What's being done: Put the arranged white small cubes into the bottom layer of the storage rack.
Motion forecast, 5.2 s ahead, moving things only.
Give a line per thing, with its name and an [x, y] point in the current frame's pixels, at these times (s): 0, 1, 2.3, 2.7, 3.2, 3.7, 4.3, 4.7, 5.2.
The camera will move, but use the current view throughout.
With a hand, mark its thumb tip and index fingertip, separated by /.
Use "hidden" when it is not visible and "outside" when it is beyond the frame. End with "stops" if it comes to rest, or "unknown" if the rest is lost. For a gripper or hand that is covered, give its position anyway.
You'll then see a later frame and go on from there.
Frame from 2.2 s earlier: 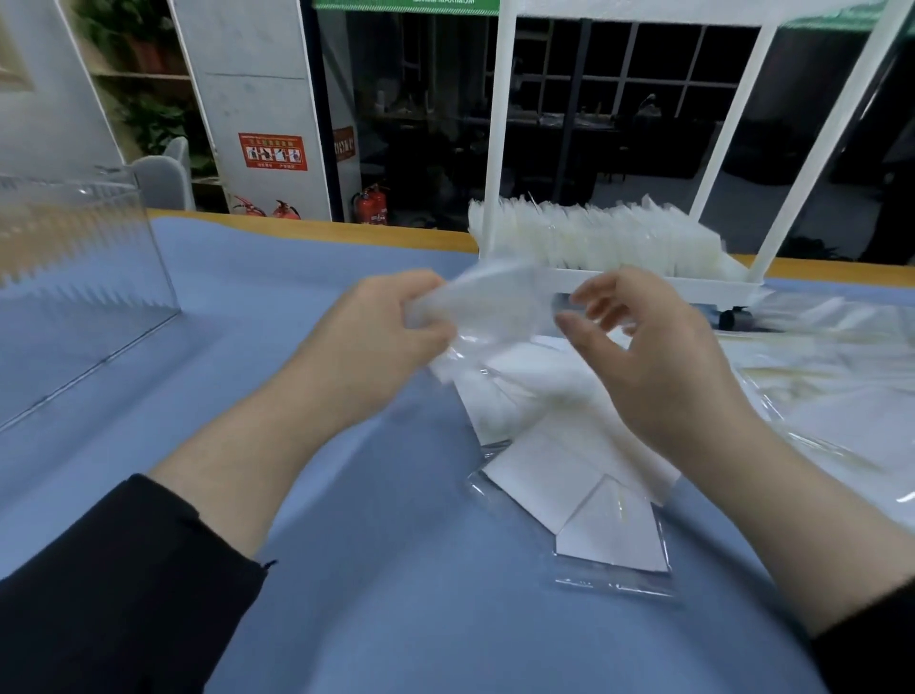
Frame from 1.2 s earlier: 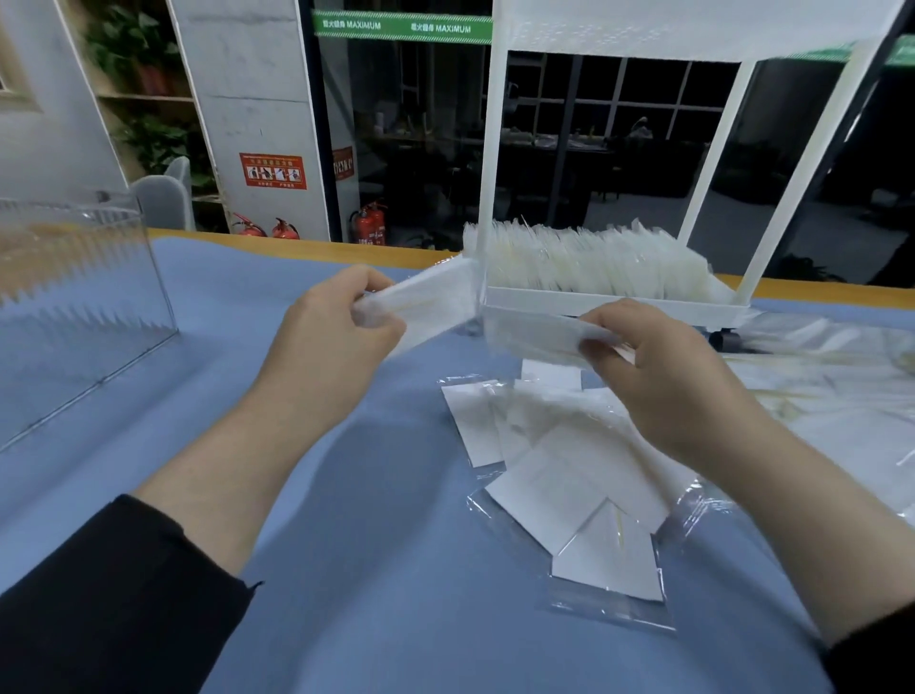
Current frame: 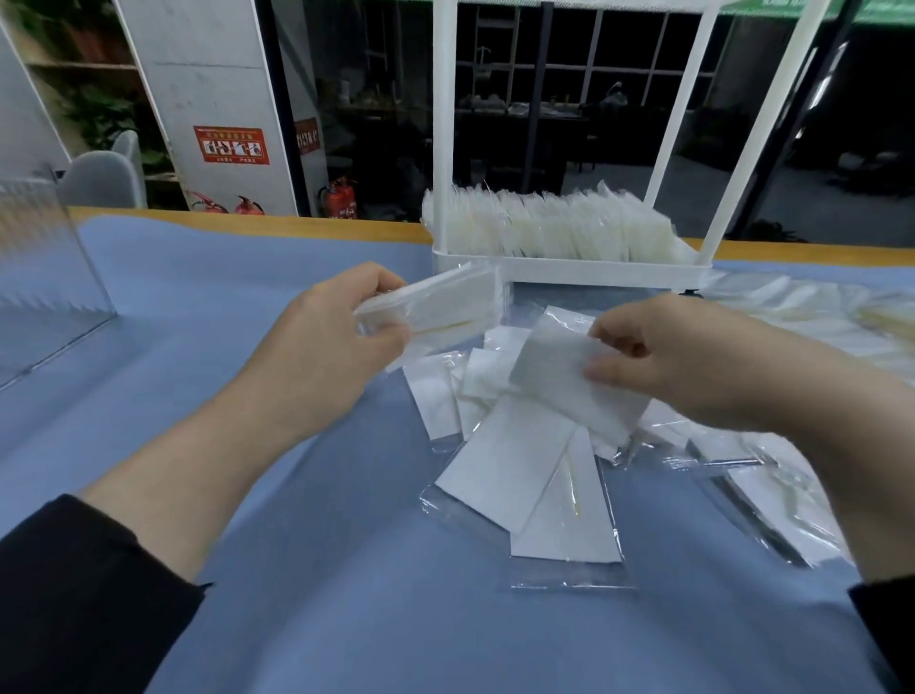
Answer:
stack of white packets in clear wrap: [436, 308] [446, 312] [479, 357] [450, 356] [458, 381] [479, 381] [468, 323] [486, 338] [529, 423]
single white packet in clear wrap: [575, 375] [561, 491] hidden hidden hidden hidden hidden hidden hidden
left hand: [403, 325]/[409, 316] [412, 328]/[422, 321] [481, 299]/[467, 337] [406, 228]/[411, 334] [410, 315]/[423, 298] [446, 380]/[452, 362] [438, 338]/[433, 343] [462, 356]/[458, 337] [504, 420]/[481, 328]
right hand: [577, 368]/[591, 369] [562, 529]/[516, 423] [484, 408]/[489, 281] [481, 390]/[460, 312] [466, 409]/[458, 325] [506, 383]/[485, 337] [641, 379]/[625, 325] [670, 373]/[660, 387] [562, 356]/[547, 385]

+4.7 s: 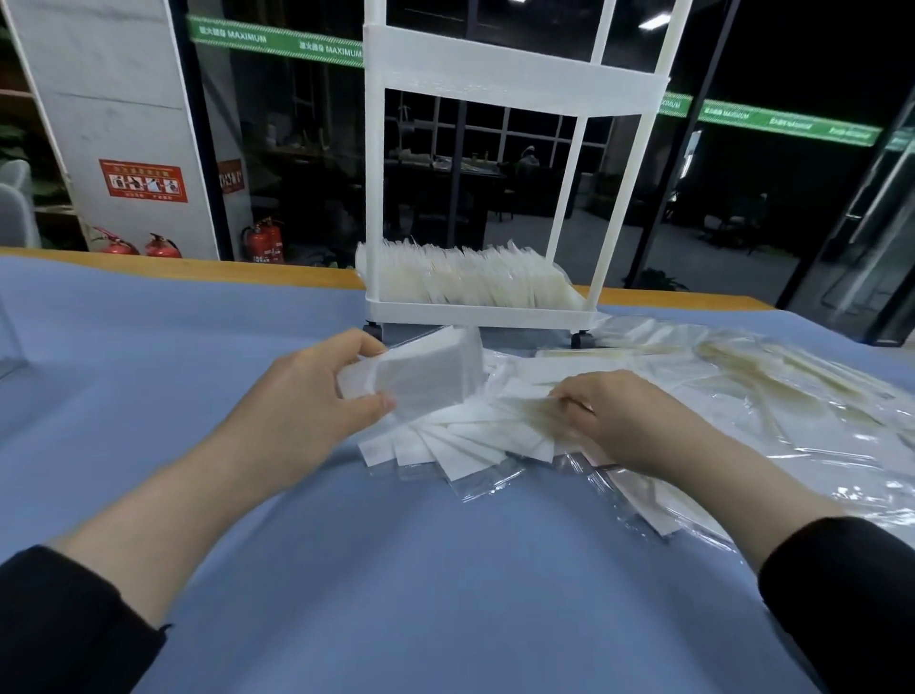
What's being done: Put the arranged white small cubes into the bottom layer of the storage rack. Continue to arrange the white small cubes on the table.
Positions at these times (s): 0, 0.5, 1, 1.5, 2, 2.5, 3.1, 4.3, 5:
stack of white packets in clear wrap: [415, 375] [453, 444] [450, 439] [465, 408] [627, 327] [644, 230] [567, 247] [565, 278] [560, 284]
left hand: [395, 391]/[391, 375] [432, 444]/[411, 367] [427, 449]/[439, 378] [436, 412]/[438, 373] [601, 288]/[587, 274] [551, 234]/[554, 223] [552, 249]/[555, 235] [553, 251]/[549, 258] [565, 262]/[527, 239]
right hand: [564, 398]/[558, 410] [477, 387]/[467, 412] [466, 452]/[458, 411] [503, 411]/[490, 397] [648, 329]/[664, 338] [664, 230]/[672, 241] [579, 250]/[597, 243] [570, 258]/[560, 261] [560, 270]/[560, 264]

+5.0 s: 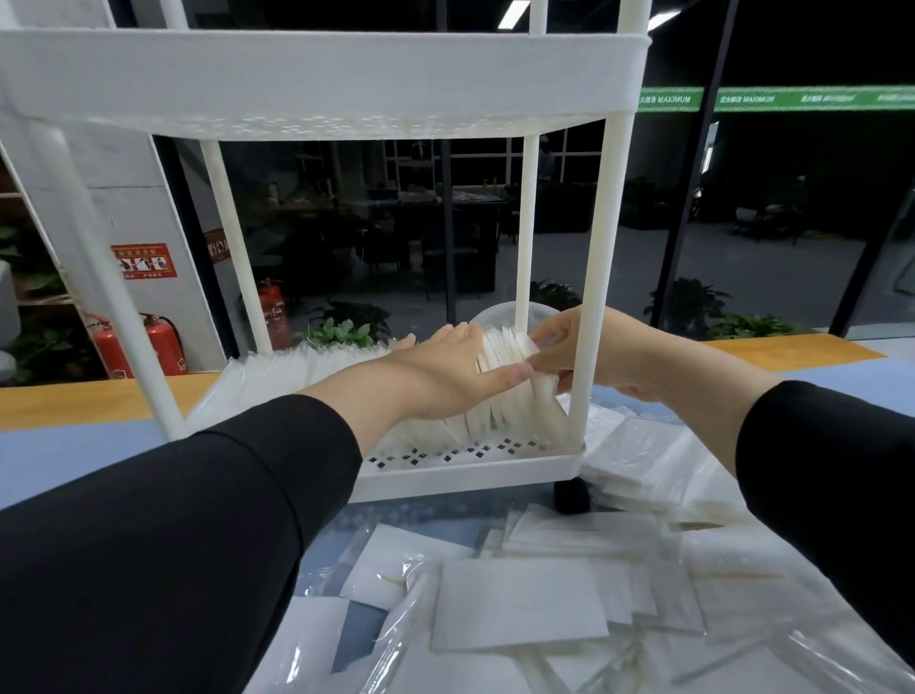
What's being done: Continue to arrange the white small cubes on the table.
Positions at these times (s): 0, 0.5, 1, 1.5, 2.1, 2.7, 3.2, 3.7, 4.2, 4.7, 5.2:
left hand: [527, 364]/[477, 321] [532, 352]/[491, 331] [469, 331]/[464, 359] [330, 610]/[345, 581] outside outside outside/[260, 676] outside outside outside outside
right hand: [527, 369]/[532, 352] [533, 353]/[534, 373] [588, 345]/[565, 358] [500, 655]/[535, 639] outside outside outside outside outside/[421, 654] outside outside

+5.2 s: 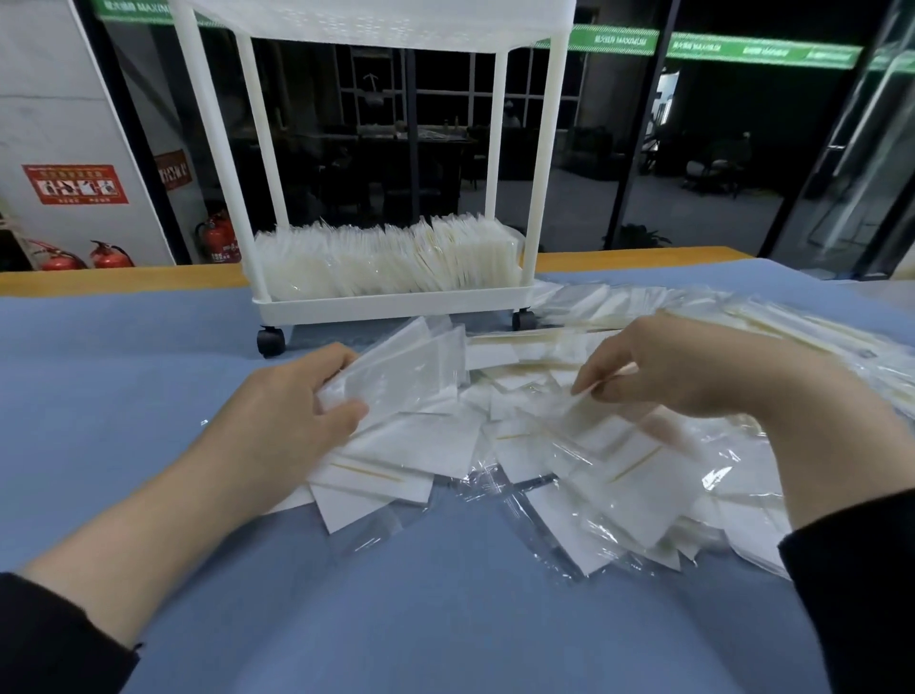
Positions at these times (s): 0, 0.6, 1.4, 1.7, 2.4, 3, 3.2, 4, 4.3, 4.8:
second stack of white packets in clear wrap: [400, 375] [406, 371] [388, 378] [249, 356] [240, 361] [316, 446] [321, 445] [240, 344] [246, 345] [261, 359]
left hand: [360, 398]/[365, 392] [362, 403]/[373, 382] [361, 395]/[365, 382] [220, 371]/[231, 358] [217, 374]/[220, 358] [317, 411]/[343, 372] [334, 435]/[340, 363] [214, 382]/[210, 379] [221, 381]/[219, 380] [240, 394]/[239, 391]
right hand: [581, 394]/[565, 392] [604, 346]/[585, 354] [404, 378]/[408, 289] [424, 525]/[396, 412] [398, 410]/[380, 422] [346, 459]/[349, 333] [364, 439]/[348, 383] [384, 535]/[371, 514] [350, 566]/[348, 520] [346, 528]/[354, 526]

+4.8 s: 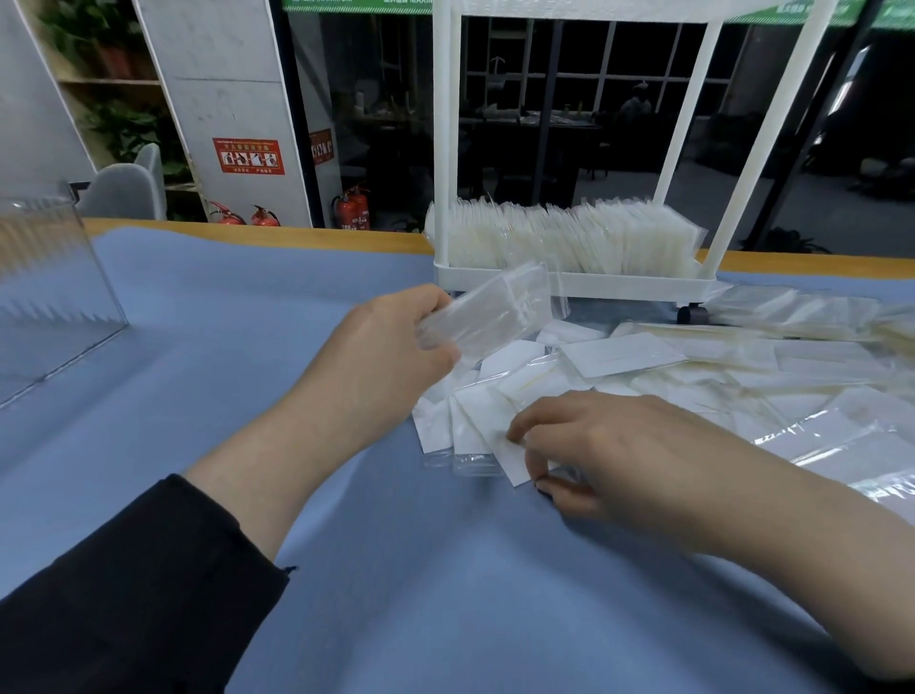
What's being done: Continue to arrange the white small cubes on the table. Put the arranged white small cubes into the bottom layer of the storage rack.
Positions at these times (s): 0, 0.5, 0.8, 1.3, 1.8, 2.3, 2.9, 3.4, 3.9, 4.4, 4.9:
second stack of white packets in clear wrap: [489, 313] [487, 306] [488, 305] [513, 356] [539, 369] [555, 372] [532, 386] [532, 389] [572, 313] [658, 157] [616, 159]
left hand: [451, 344]/[456, 340] [447, 338]/[455, 334] [448, 337]/[457, 334] [482, 372]/[513, 353] [521, 384]/[519, 358] [541, 407]/[547, 368] [534, 385]/[522, 346] [521, 401]/[536, 345] [539, 307]/[550, 286] [573, 227]/[558, 233] [585, 251]/[567, 237]
right hand: [547, 483]/[549, 482] [535, 504]/[535, 457] [519, 500]/[535, 481] [598, 339]/[600, 341] [612, 307]/[612, 311] [570, 366]/[561, 302] [582, 393]/[599, 399] [572, 383]/[557, 368] [577, 310]/[605, 314] [671, 147]/[701, 159] [630, 147]/[654, 134]

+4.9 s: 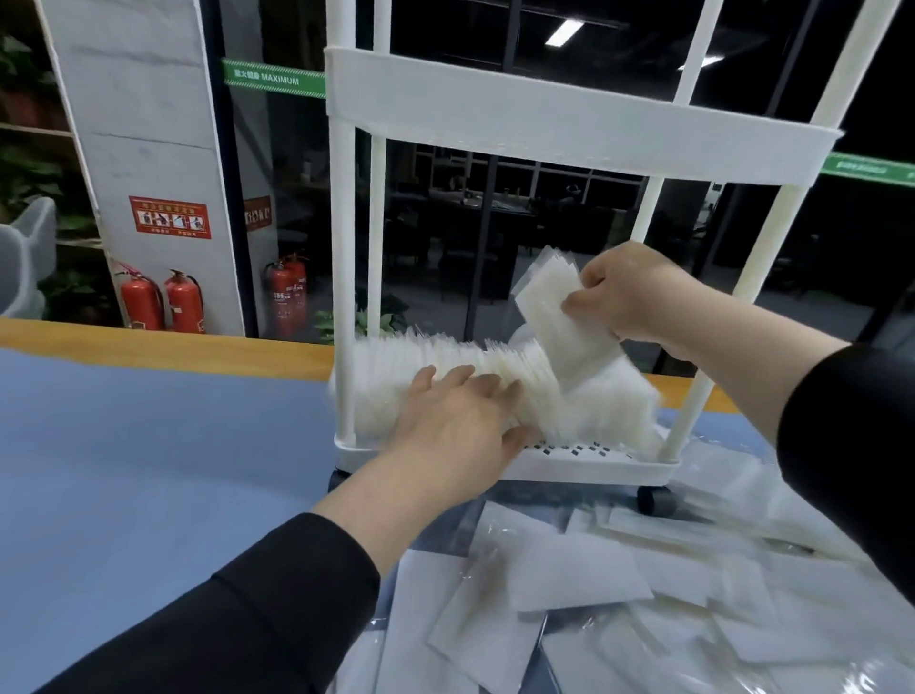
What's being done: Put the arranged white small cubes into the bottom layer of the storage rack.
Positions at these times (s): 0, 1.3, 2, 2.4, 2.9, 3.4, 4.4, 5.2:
second stack of white packets in clear wrap: [565, 318] [546, 341] [526, 318] [527, 349] [520, 372] [529, 400] [520, 396] [520, 396]
left hand: [531, 423]/[509, 392] [550, 417]/[523, 388] [573, 430]/[554, 379] [543, 405]/[510, 436] [506, 393]/[494, 397] [508, 398]/[504, 382] [447, 594]/[427, 541] [313, 634]/[286, 657]
right hand: [580, 304]/[609, 299] [547, 311]/[566, 303] [531, 300]/[549, 289] [537, 323]/[547, 310] [500, 340]/[502, 321] [523, 354]/[506, 351] outside/[553, 580] outside/[411, 688]

